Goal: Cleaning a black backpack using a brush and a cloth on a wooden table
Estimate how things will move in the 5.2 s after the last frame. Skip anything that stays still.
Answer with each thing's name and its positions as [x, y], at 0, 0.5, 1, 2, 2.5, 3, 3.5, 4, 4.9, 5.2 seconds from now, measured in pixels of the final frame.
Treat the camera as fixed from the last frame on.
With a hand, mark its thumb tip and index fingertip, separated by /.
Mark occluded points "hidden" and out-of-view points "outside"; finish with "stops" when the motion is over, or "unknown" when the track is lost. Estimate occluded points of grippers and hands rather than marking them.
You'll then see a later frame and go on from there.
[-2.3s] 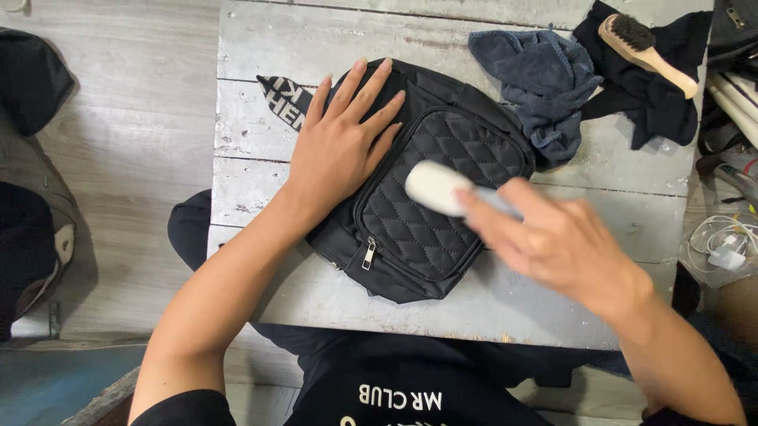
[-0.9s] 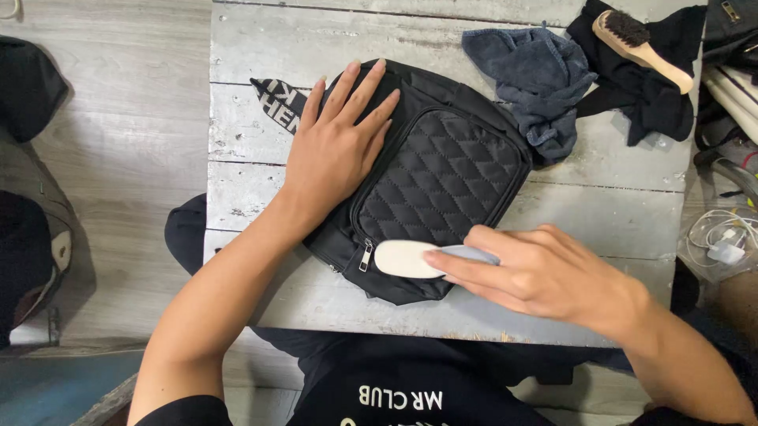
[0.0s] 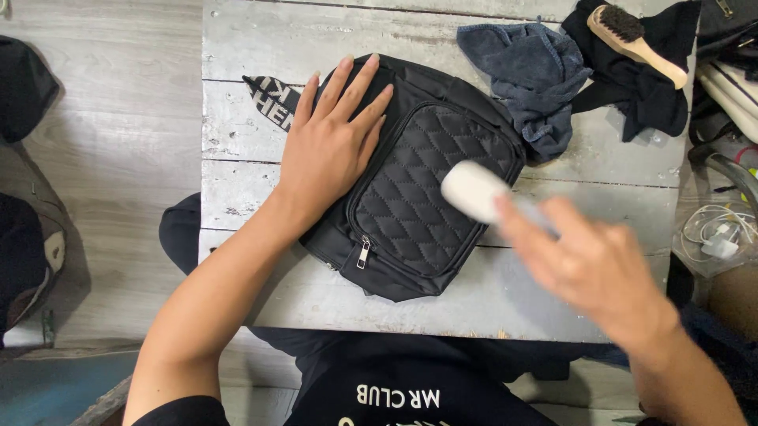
white-handled brush: [501, 205] [472, 225] [450, 256] [518, 145] [489, 189] [472, 204] [470, 206] [457, 215] [439, 194] [496, 153]
left hand: [381, 118]/[393, 88] [383, 118]/[395, 87] [384, 118]/[394, 86] [426, 261]/[413, 245] [423, 172]/[423, 157] [449, 204]/[446, 146] [446, 204]/[438, 133] [397, 138]/[409, 108] [376, 137]/[399, 111] [375, 136]/[400, 113]
right hand: [518, 228]/[498, 198] [501, 235]/[470, 217] [464, 281]/[447, 250] [527, 155]/[531, 130] [511, 185]/[476, 184] [490, 206]/[465, 188] [488, 206]/[464, 188] [473, 235]/[454, 209] [454, 217]/[427, 181] [506, 178]/[491, 139]

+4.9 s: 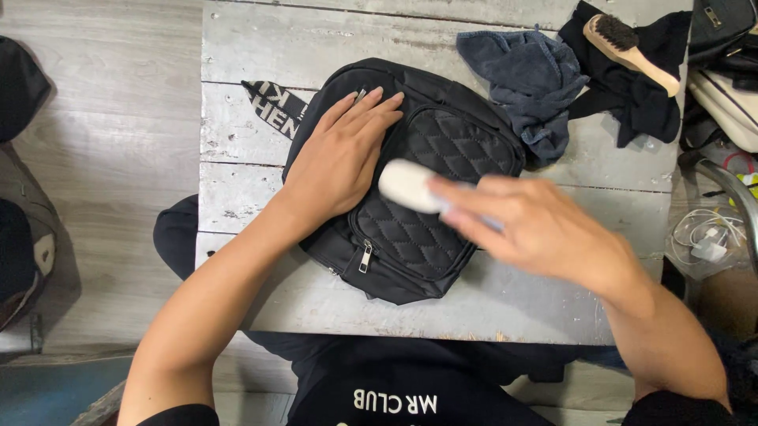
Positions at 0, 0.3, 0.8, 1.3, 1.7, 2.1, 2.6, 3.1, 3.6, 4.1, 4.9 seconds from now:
black quilted backpack: [404, 180] [404, 179] [405, 179] [405, 179] [405, 176] [407, 177] [406, 175] [396, 171] [377, 169] [375, 166] [382, 166]
white-handled brush: [441, 198] [496, 157] [475, 220] [496, 218] [520, 212] [532, 208] [540, 186] [488, 248] [544, 173] [536, 177] [508, 184]
left hand: [377, 141]/[400, 116] [377, 140]/[401, 117] [376, 142]/[401, 117] [400, 145]/[404, 116] [394, 139]/[403, 112] [392, 136]/[404, 111] [388, 135]/[400, 109] [370, 135]/[386, 98] [444, 153]/[437, 64] [343, 89]/[293, 92] [423, 135]/[429, 80]
right hand: [456, 221]/[428, 185] [506, 183]/[491, 144] [495, 244]/[470, 212] [517, 252]/[496, 210] [532, 242]/[523, 215] [533, 233]/[541, 200] [546, 205]/[551, 174] [503, 267]/[492, 241] [547, 192]/[551, 159] [539, 194]/[541, 151] [508, 201]/[502, 166]

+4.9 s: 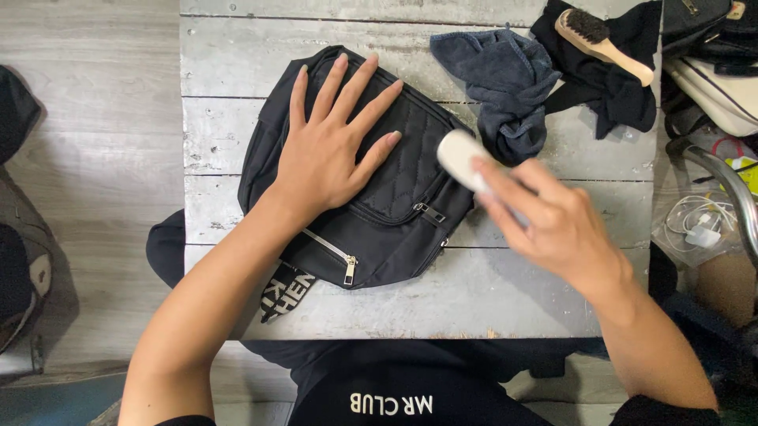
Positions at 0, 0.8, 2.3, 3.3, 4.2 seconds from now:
white-handled brush: [486, 181] [470, 208] [489, 200] [426, 288] [524, 152]
left hand: [397, 137]/[401, 82] [396, 136]/[400, 82] [398, 133]/[400, 80] [395, 125]/[392, 71] [410, 219]/[451, 106]
right hand: [487, 197]/[479, 163] [477, 226]/[470, 189] [493, 215]/[498, 182] [428, 303]/[420, 272] [520, 164]/[531, 133]

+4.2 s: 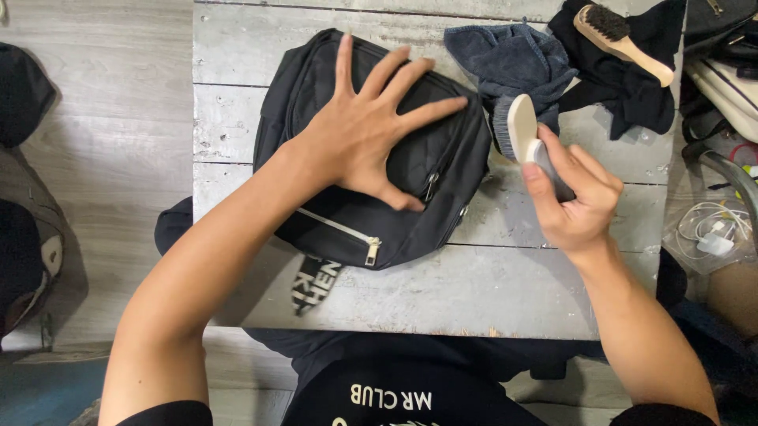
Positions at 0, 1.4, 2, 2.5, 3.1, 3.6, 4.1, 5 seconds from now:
white-handled brush: [534, 149] [457, 225] [450, 229] [450, 204] [462, 190] [437, 240] [468, 180] [444, 230]
left hand: [416, 214]/[462, 100] [421, 118]/[395, 32] [414, 104]/[372, 28] [408, 105]/[365, 29] [408, 109]/[359, 28] [411, 111]/[361, 28] [405, 100]/[350, 28] [421, 139]/[433, 93]
right hand: [530, 162]/[542, 130] [464, 239]/[441, 203] [457, 245]/[436, 205] [445, 219]/[444, 179] [454, 209]/[462, 164] [441, 257]/[427, 218] [461, 194]/[463, 153] [455, 246]/[437, 211]

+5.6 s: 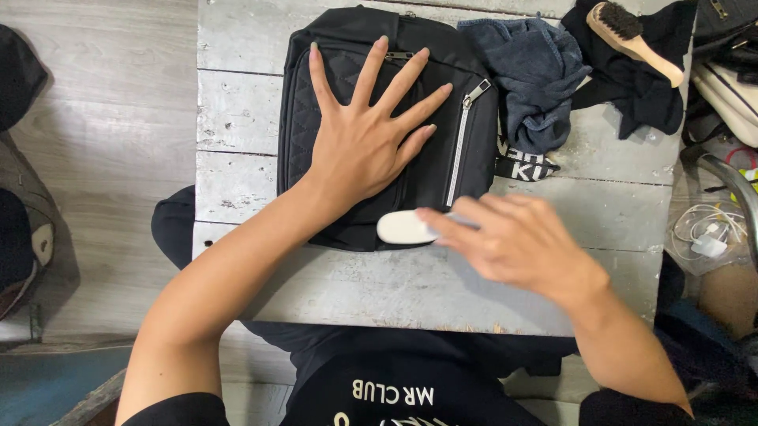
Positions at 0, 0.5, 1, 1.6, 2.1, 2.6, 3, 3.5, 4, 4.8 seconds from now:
black quilted backpack: [388, 130] [387, 132] [390, 130] [365, 124] [354, 122] [354, 121] [354, 121] [354, 134] [360, 158] [362, 160]
white-handled brush: [434, 227] [436, 231] [453, 228] [468, 201] [417, 241] [470, 193] [502, 159] [474, 195] [464, 211] [470, 186]
left hand: [438, 130]/[452, 83] [437, 129]/[452, 84] [439, 128]/[452, 81] [421, 141]/[378, 68] [410, 119]/[349, 55] [412, 119]/[351, 55] [412, 122]/[353, 59] [408, 161]/[368, 84] [397, 213]/[386, 107] [397, 217]/[389, 113]
right hand: [433, 244]/[420, 208] [430, 246]/[422, 214] [453, 243]/[437, 215] [460, 215]/[462, 187] [416, 256]/[404, 228] [465, 204]/[460, 180] [490, 167]/[493, 139] [469, 212]/[459, 179] [471, 226]/[439, 189] [476, 197]/[452, 161]

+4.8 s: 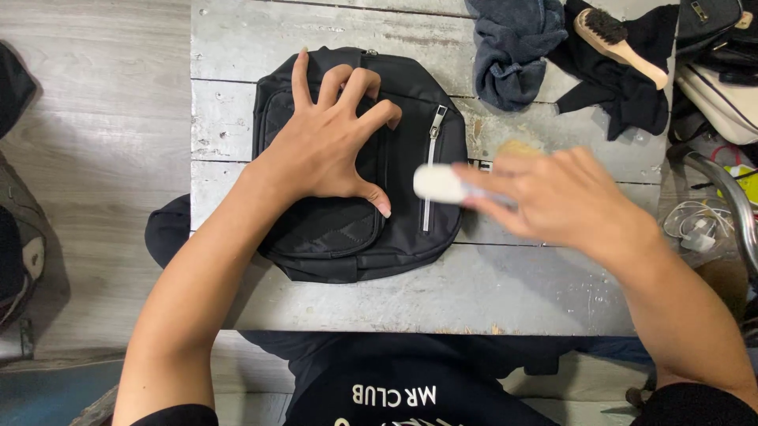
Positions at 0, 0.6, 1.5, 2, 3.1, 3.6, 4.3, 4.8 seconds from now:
black quilted backpack: [359, 166] [360, 167] [362, 169] [361, 170] [366, 171] [366, 172] stops
white-handled brush: [467, 191] [534, 112] [551, 159] stops
blue-gray cloth: [514, 46] [514, 46] [500, 36] [394, 65] [454, 111] [455, 128] [442, 219] [422, 255]
left hand: [395, 222]/[385, 119] [398, 222]/[386, 120] [364, 87]/[348, 76] [368, 97]/[354, 84] [380, 101]/[363, 105] [384, 98]/[366, 105] [388, 101]/[371, 107] [385, 96]/[368, 103]
right hand: [472, 201]/[447, 165] [521, 121]/[534, 79] [502, 87]/[488, 18] [404, 80]/[393, 46] [423, 137]/[426, 116] [440, 165]/[456, 144] [397, 256]/[405, 222] [378, 284]/[367, 275]

